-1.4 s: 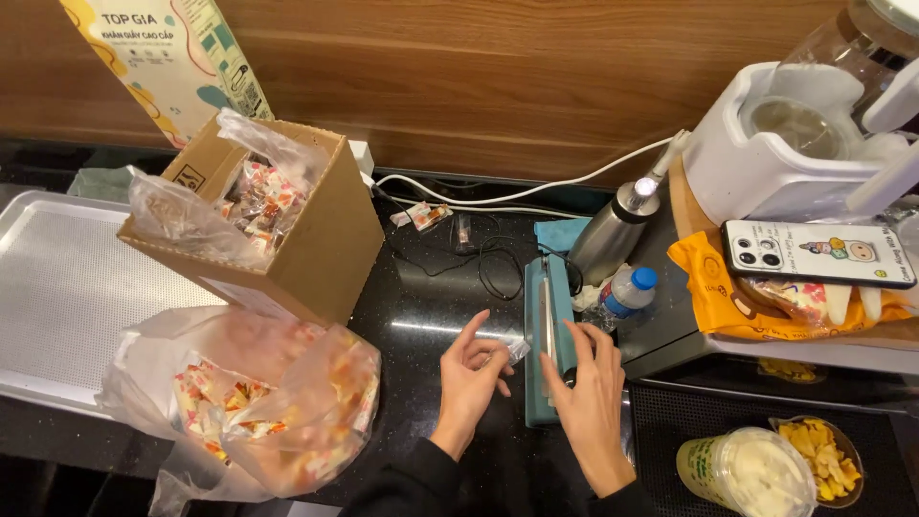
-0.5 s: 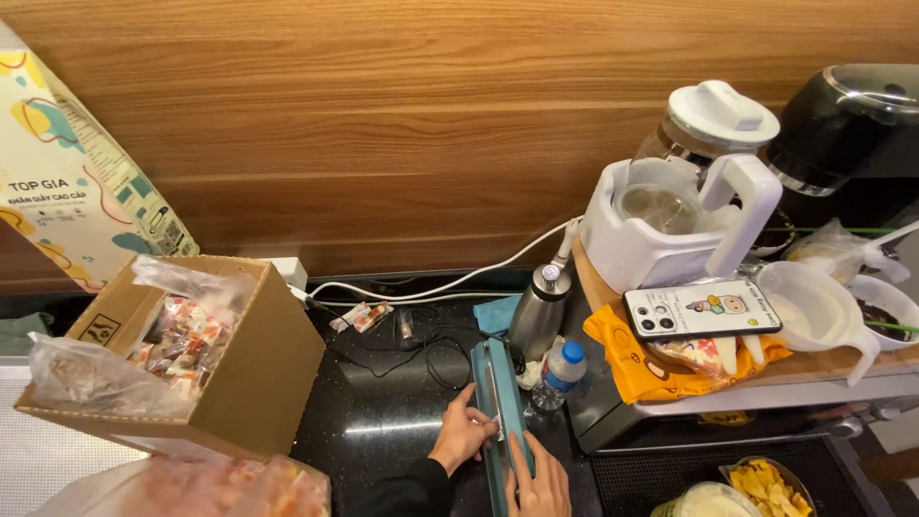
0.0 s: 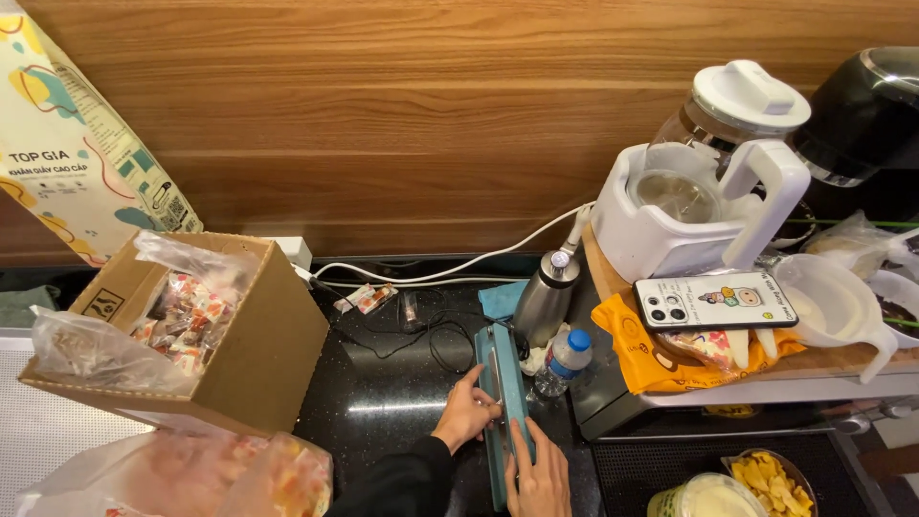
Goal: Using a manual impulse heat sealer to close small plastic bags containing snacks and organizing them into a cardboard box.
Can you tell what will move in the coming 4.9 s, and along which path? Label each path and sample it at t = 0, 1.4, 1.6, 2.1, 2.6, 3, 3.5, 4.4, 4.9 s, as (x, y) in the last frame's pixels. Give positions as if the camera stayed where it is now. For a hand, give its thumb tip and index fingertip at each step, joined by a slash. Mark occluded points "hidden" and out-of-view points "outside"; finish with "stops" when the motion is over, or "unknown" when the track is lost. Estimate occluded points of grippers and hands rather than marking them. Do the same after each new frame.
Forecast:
small clear snack packet: (494, 409) (487, 412) (488, 412) (478, 404) (409, 370) (300, 367) (171, 367) (46, 386) (63, 382)
left hand: (500, 411)/(480, 364) (488, 409)/(472, 382) (488, 410)/(473, 384) (475, 403)/(460, 378) (409, 386)/(405, 356) (309, 388)/(309, 355) (173, 398)/(178, 360) (49, 415)/(60, 377) (64, 412)/(67, 376)
right hand: (512, 457)/(513, 419) (513, 460)/(511, 422) (515, 459)/(512, 424) (512, 446)/(518, 410) (440, 383)/(433, 358) (325, 380)/(312, 350) (195, 371)/(185, 349) (75, 376)/(53, 369) (94, 360)/(80, 350)

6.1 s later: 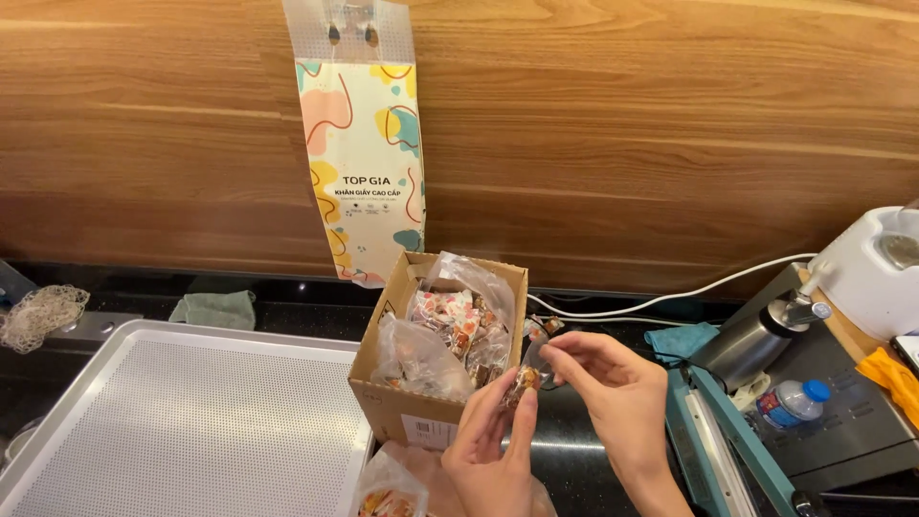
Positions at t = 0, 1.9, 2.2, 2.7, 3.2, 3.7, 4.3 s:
teal impulse heat sealer: (725, 445) (725, 445) (725, 445) (725, 445) (725, 445) (711, 459) (694, 454)
small clear snack packet: (527, 376) outside outside outside outside (695, 479) (693, 467)
left hand: (530, 397)/(516, 371) outside unknown
right hand: (545, 352)/(548, 344) outside outside unknown

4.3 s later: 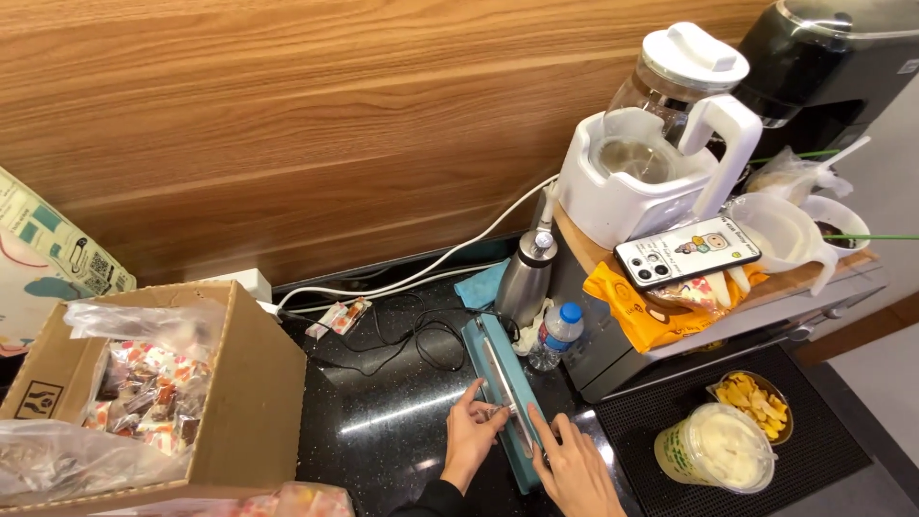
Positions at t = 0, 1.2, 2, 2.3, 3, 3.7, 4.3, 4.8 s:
small clear snack packet: (497, 414) (491, 407) (494, 403) (481, 390) (314, 434) (116, 427) hidden hidden
left hand: (508, 408)/(480, 377) (506, 409)/(498, 395) (502, 405)/(492, 391) (480, 404)/(467, 385) (311, 471)/(294, 427) (130, 462)/(100, 425) (239, 456)/(237, 410) (204, 445)/(194, 407)
right hand: (537, 449)/(530, 403) (535, 450)/(528, 408) (529, 449)/(525, 408) (520, 423)/(526, 377) (369, 422)/(365, 401) (136, 383)/(129, 378) (337, 350)/(338, 329) (335, 344)/(335, 340)

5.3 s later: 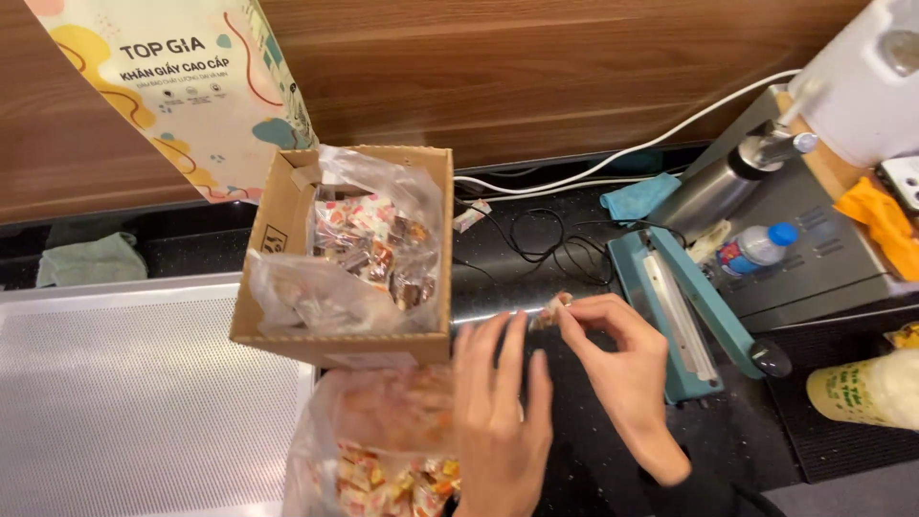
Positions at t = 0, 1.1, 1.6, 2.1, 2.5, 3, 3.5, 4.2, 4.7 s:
small snack packet with red print: (550, 312) outside outside outside outside outside outside outside outside
left hand: (535, 355)/(519, 314) outside outside/(913, 410) outside/(907, 408) outside/(908, 415) (918, 421)/(904, 412) (916, 426)/outside outside outside/(893, 393)
right hand: (559, 312)/(556, 316) outside outside outside outside outside outside (887, 419)/(866, 390) (917, 415)/(895, 401)

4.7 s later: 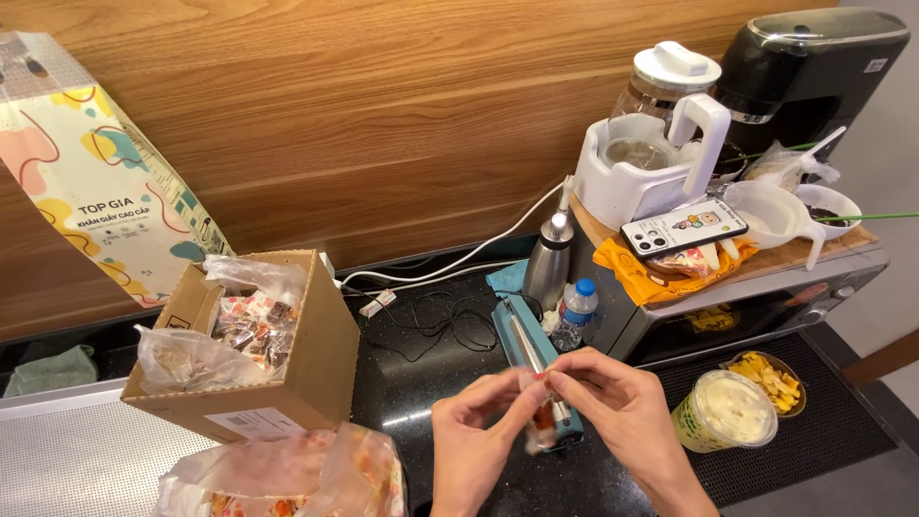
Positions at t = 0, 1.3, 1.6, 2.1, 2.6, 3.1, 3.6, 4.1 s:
small snack packet with red print: (540, 412) (555, 384) (562, 386) (569, 394) (542, 398) (557, 392) (556, 427) (552, 417)
left hand: (540, 389)/(532, 366) (536, 370)/(542, 374) (537, 378)/(535, 370) (563, 391)/(559, 384) (529, 386)/(523, 386) (542, 387)/(538, 379) (567, 408)/(552, 380) (553, 402)/(554, 394)
right hand: (552, 380)/(545, 375) (579, 372)/(564, 375) (593, 370)/(569, 377) (622, 386)/(607, 400) (584, 392)/(574, 397) (598, 395)/(591, 392) (569, 397)/(563, 397) (568, 397)/(558, 387)

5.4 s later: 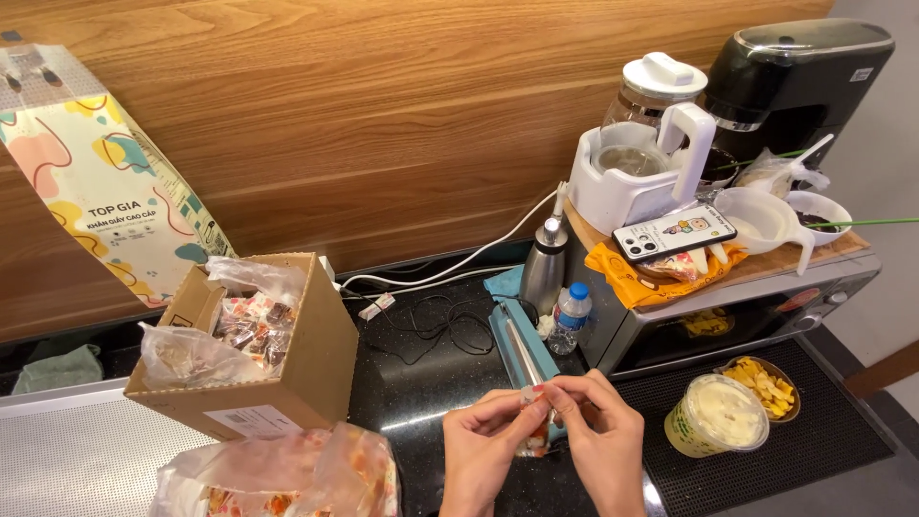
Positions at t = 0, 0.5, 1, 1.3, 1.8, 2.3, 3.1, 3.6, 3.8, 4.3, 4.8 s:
teal impulse heat sealer: (527, 362) (527, 362) (530, 366) (530, 368) (529, 367) (529, 368) (529, 370) (528, 367) (527, 368) (525, 371) (523, 386)
small snack packet with red print: (536, 422) (529, 436) (516, 382) (517, 378) (523, 380) (522, 375) (520, 376) (512, 377) (512, 376) (513, 373) (488, 332)
left hand: (545, 408)/(544, 397) (542, 415)/(544, 418) (522, 382)/(523, 387) (522, 375)/(500, 346) (517, 362)/(505, 347) (519, 358)/(497, 340) (518, 357)/(501, 342) (510, 375)/(497, 358) (510, 374)/(498, 358) (502, 370)/(503, 366) (473, 347)/(471, 329)
right hand: (549, 388)/(541, 392) (533, 399)/(531, 403) (547, 392)/(558, 356) (550, 398)/(548, 363) (550, 404)/(545, 368) (550, 409)/(545, 371) (547, 413)/(542, 378) (546, 409)/(542, 374) (546, 408)/(542, 373) (541, 403)/(538, 368) (521, 342)/(516, 306)

